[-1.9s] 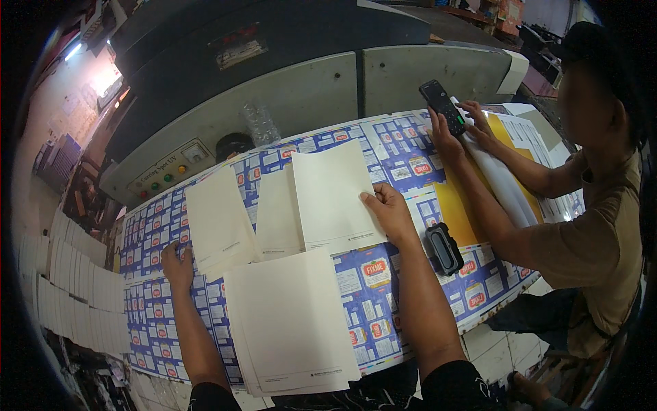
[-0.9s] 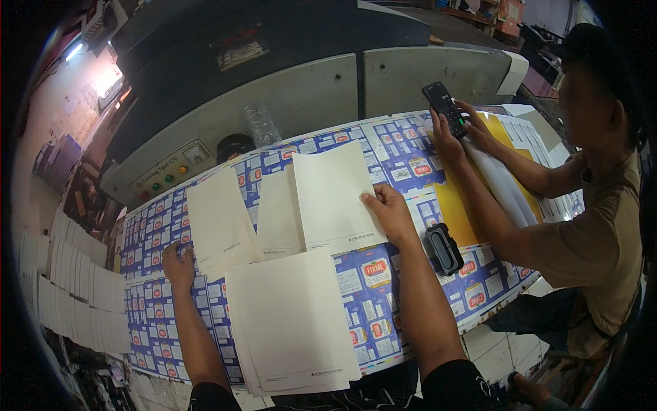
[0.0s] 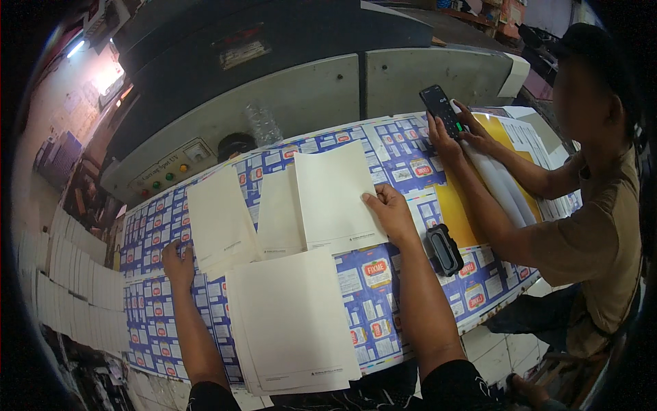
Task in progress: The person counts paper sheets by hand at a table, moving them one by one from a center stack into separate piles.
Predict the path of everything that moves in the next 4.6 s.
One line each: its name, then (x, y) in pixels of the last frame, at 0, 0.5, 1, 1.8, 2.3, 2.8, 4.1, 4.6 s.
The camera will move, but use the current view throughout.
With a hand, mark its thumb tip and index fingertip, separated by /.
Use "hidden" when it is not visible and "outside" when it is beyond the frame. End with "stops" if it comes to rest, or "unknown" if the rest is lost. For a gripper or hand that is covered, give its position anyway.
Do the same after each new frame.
white paper sheet with small footer print: (338, 198) (342, 196) (355, 190) (351, 193) (346, 197) stops
right hand: (365, 193)/(366, 192) (369, 192)/(371, 189) (378, 189)/(379, 187) (374, 190)/(376, 188) (371, 192)/(371, 189) (371, 192)/(372, 189) (369, 193)/(370, 191) (367, 192)/(367, 191)

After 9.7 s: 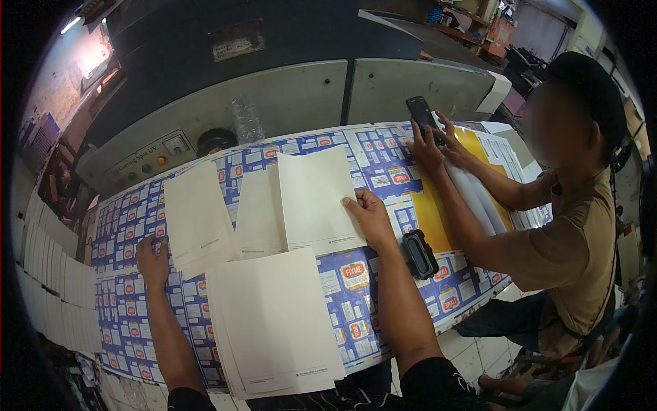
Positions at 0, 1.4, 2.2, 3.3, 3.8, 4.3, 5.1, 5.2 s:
left hand: (162, 241)/(152, 234) (162, 241)/(152, 234) (160, 240)/(151, 232) outside (117, 259)/(131, 245) (120, 256)/(126, 252) (135, 251)/(138, 251) (136, 250)/(139, 250)

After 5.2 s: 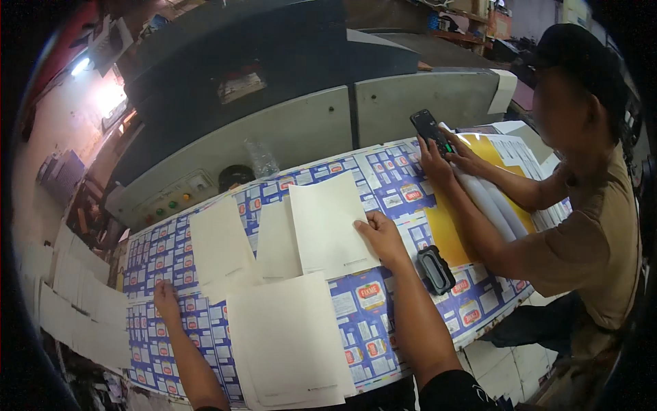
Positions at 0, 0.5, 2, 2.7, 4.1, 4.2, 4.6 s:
cream paper sheet with small footer print: (222, 245) (222, 245) (222, 245) (222, 245) (198, 248) (200, 249) (210, 247)
white paper sheet with small footer print: (331, 226) (331, 227) (328, 228) (343, 220) (336, 226) stops
left hand: (166, 280)/(169, 280) (171, 280)/(173, 279) (172, 280)/(173, 279) (180, 280)/(178, 279) (186, 259)/(182, 259) (187, 260)/(183, 259) (193, 261)/(188, 259)

